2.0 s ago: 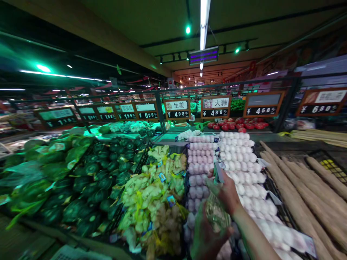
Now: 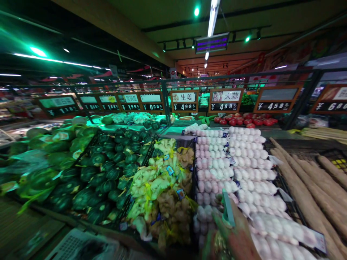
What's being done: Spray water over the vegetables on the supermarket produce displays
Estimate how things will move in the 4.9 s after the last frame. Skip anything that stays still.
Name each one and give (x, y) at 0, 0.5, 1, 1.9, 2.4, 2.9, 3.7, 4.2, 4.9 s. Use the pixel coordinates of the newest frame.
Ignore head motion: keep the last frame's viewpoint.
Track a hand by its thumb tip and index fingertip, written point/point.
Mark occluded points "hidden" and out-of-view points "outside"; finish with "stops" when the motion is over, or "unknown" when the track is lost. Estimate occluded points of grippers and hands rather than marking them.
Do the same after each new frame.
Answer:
clear spray bottle with teal trigger: (226, 237) (218, 238) (215, 253) (173, 241) (160, 208) (139, 215) outside outside outside
right hand: (215, 210)/(216, 201) (208, 213)/(210, 208) (205, 228)/(208, 217) (164, 218)/(169, 209) (153, 187)/(159, 184) (136, 195)/(140, 192) (127, 244)/(129, 233) (148, 232)/(155, 229) (157, 231)/(163, 225)

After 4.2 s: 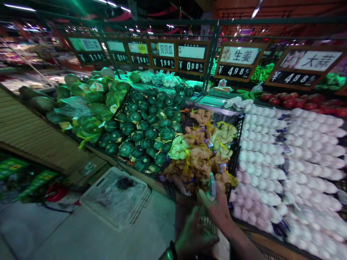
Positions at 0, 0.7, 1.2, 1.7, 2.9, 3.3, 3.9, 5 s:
clear spray bottle with teal trigger: (208, 213) (215, 216) (262, 229) (340, 200) (286, 222) (275, 190) (250, 233) (175, 194)
left hand: (205, 194)/(203, 187) (220, 226)/(217, 216) outside/(260, 234) outside/(330, 203) outside/(282, 219) (300, 221)/(266, 186) outside/(251, 217) (185, 218)/(182, 190)
right hand: (202, 190)/(205, 188) (211, 192)/(213, 188) (261, 202)/(261, 200) (339, 174)/(339, 170) (286, 198)/(281, 195) (274, 165)/(274, 165) (239, 206)/(240, 202) (165, 180)/(175, 171)

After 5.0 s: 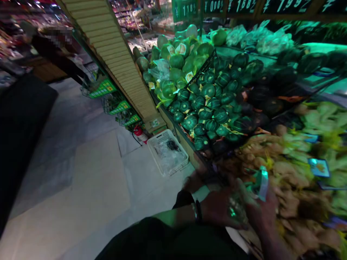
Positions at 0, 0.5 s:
clear spray bottle with teal trigger: (244, 200) (214, 139)
left hand: (250, 235)/(250, 200) (214, 158)/(212, 142)
right hand: (240, 180)/(250, 173) (212, 121)/(219, 121)

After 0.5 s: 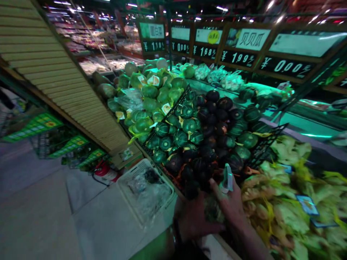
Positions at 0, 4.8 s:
clear spray bottle with teal trigger: (217, 201) (180, 139)
left hand: (226, 235)/(211, 198) (185, 159)/(178, 142)
right hand: (212, 180)/(216, 173) (176, 121)/(183, 120)

